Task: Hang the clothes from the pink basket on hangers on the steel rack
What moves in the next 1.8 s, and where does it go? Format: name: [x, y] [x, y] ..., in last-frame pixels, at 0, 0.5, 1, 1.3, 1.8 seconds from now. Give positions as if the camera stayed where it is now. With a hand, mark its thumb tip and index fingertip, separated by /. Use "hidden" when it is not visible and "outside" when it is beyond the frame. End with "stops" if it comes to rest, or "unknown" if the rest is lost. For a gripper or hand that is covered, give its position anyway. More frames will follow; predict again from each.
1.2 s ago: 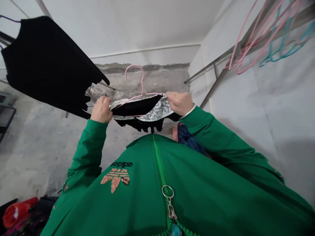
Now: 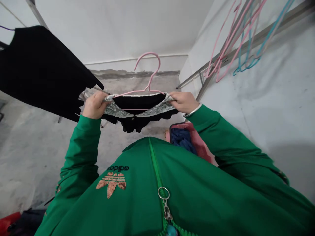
black top with white lace collar: [139, 111] [141, 122] [97, 109] [73, 99] [58, 91]
pink hanger: [147, 91] [141, 99] [59, 61] [14, 33] [8, 32]
left hand: [108, 99]/[108, 98] [103, 103]/[105, 103] [83, 114]/[83, 111] [81, 126]/[83, 124] [79, 132]/[82, 131]
right hand: [167, 100]/[165, 98] [168, 114]/[164, 115] [87, 86]/[88, 83] [46, 69]/[51, 71] [37, 66]/[38, 67]

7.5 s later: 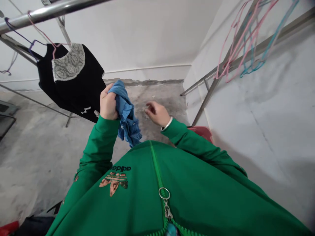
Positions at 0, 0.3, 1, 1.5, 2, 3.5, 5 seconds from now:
blue blouse: hidden [130, 114] [149, 119] [144, 122] [137, 126] [132, 122] [133, 129]
pink hanger: hidden hidden hidden hidden [263, 5] [169, 121] [155, 100]
right hand: [146, 110]/[146, 105] [146, 112]/[143, 105] [155, 93]/[148, 92] [222, 30]/[233, 26] [253, 18]/[244, 29] [171, 118]/[167, 120] [140, 131]/[140, 125]

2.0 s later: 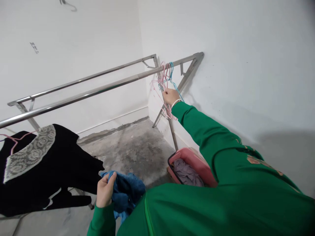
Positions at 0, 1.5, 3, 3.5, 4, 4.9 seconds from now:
blue blouse: [125, 191] [119, 187] [124, 195] [122, 191] [126, 183] [123, 185]
pink hanger: [164, 88] [153, 171] [132, 155] [115, 172] [117, 172] [111, 167]
left hand: [117, 171]/[114, 181] [103, 168]/[105, 168] [114, 179]/[116, 176] [95, 196]/[97, 194] [96, 195]/[97, 190] [94, 188]/[96, 185]
right hand: [164, 93]/[163, 96] [153, 167]/[151, 170] [132, 190]/[130, 181] unknown

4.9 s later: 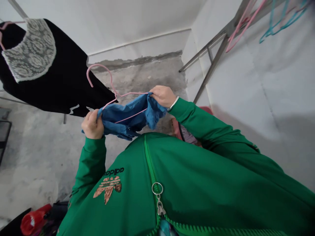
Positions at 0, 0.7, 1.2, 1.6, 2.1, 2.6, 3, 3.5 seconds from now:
blue blouse: [129, 118] [136, 112] [143, 108] [144, 106] [141, 110] [132, 108] [131, 108] [138, 109]
pink hanger: [118, 100] [129, 85] [145, 84] [144, 83] [132, 81] [122, 84] [119, 86] [129, 86]
left hand: [100, 114]/[102, 111] [105, 121]/[100, 109] [104, 108]/[105, 106] [112, 102]/[111, 97] [108, 94]/[110, 96] [99, 98]/[100, 101] [97, 101]/[100, 103] [103, 101]/[105, 100]
right hand: [149, 96]/[147, 96] [159, 86]/[158, 87] [173, 84]/[169, 83] stops

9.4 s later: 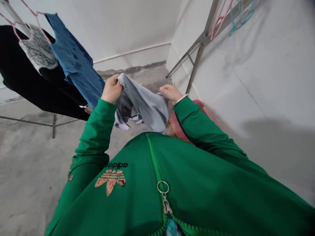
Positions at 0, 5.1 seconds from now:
light grey garment: [141, 105] [146, 114]
left hand: [125, 77]/[126, 82] [149, 114]/[148, 117]
right hand: [158, 89]/[158, 90] [184, 39]/[183, 50]

